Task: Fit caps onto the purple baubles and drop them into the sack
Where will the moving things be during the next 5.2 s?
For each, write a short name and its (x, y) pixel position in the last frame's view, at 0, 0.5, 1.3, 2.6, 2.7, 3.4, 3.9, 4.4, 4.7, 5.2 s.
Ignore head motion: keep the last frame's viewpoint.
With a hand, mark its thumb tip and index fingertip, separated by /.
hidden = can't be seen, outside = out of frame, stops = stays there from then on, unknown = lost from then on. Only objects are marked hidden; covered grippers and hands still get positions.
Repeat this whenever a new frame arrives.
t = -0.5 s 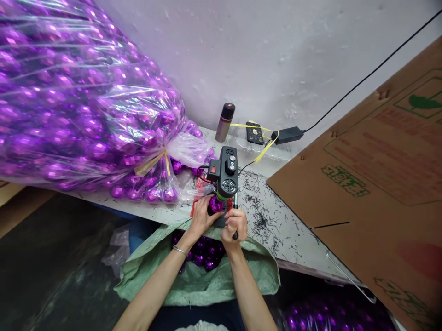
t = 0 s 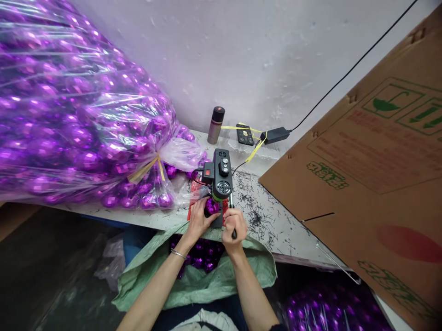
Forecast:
shiny purple bauble: (212, 206) (208, 253) hidden hidden hidden hidden hidden hidden hidden hidden
shiny purple bauble: hidden hidden hidden (198, 208) (203, 206) (214, 205) stops
left hand: (217, 210)/(210, 197) (213, 269)/(208, 238) unknown

